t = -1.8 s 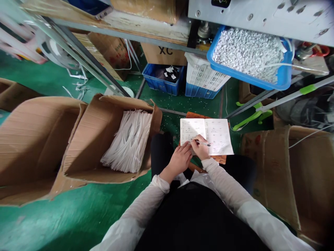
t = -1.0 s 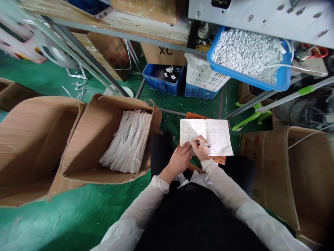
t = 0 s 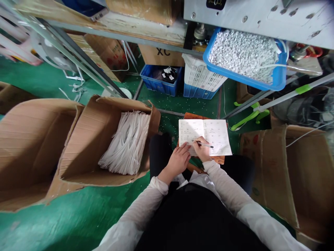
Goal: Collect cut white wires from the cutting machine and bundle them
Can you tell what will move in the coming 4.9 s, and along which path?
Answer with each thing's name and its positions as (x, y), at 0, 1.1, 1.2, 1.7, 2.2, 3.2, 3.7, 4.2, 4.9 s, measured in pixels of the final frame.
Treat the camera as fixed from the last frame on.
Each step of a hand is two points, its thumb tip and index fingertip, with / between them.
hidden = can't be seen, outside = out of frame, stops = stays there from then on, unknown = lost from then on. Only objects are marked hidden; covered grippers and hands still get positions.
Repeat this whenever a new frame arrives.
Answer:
pen with black grip: (204, 144) (205, 144) (205, 144) (206, 144) (218, 141) (225, 168) (229, 170) (245, 153) (248, 162)
left hand: (189, 156)/(190, 156) (189, 157)/(190, 157) (189, 156)/(190, 157) (190, 156)/(191, 157) (189, 156)/(190, 156) (204, 174)/(206, 173) (207, 178)/(209, 175) (179, 135)/(178, 136) (184, 137)/(182, 137)
right hand: (195, 141)/(195, 143) (197, 141)/(196, 143) (196, 141)/(196, 143) (197, 141)/(197, 144) (206, 136)/(209, 137) (212, 167)/(212, 172) (219, 168)/(218, 172) (238, 147)/(237, 144) (238, 156)/(236, 153)

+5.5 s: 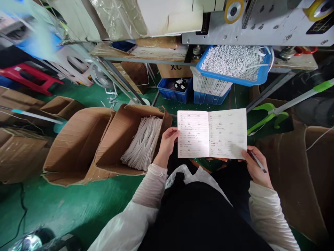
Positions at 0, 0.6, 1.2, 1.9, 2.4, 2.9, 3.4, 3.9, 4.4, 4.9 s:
pen with black grip: (257, 161) (259, 162) (259, 163) (259, 162) (258, 163) (254, 162) (253, 161) (252, 162) (248, 161) (237, 159)
right hand: (241, 152)/(242, 148) (243, 152)/(244, 150) (243, 152)/(244, 150) (243, 152)/(243, 150) (241, 153)/(243, 150) (239, 152)/(239, 150) (238, 152)/(237, 149) (238, 153)/(238, 150) (235, 152)/(234, 151) (229, 153)/(230, 150)

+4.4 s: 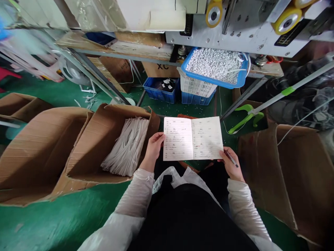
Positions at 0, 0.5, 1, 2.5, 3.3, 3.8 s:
pen with black grip: (232, 159) (223, 157) (224, 158) (219, 160) (219, 161) (213, 158)
left hand: (167, 136)/(165, 136) (174, 133)/(172, 133) (179, 144)/(180, 137) (183, 143)/(182, 136) (183, 141)/(183, 132) (183, 141)/(183, 132)
right hand: (220, 151)/(219, 150) (215, 152)/(216, 149) (219, 153)/(219, 149) (212, 154)/(211, 151) (213, 154)/(211, 151) (210, 151)/(206, 146)

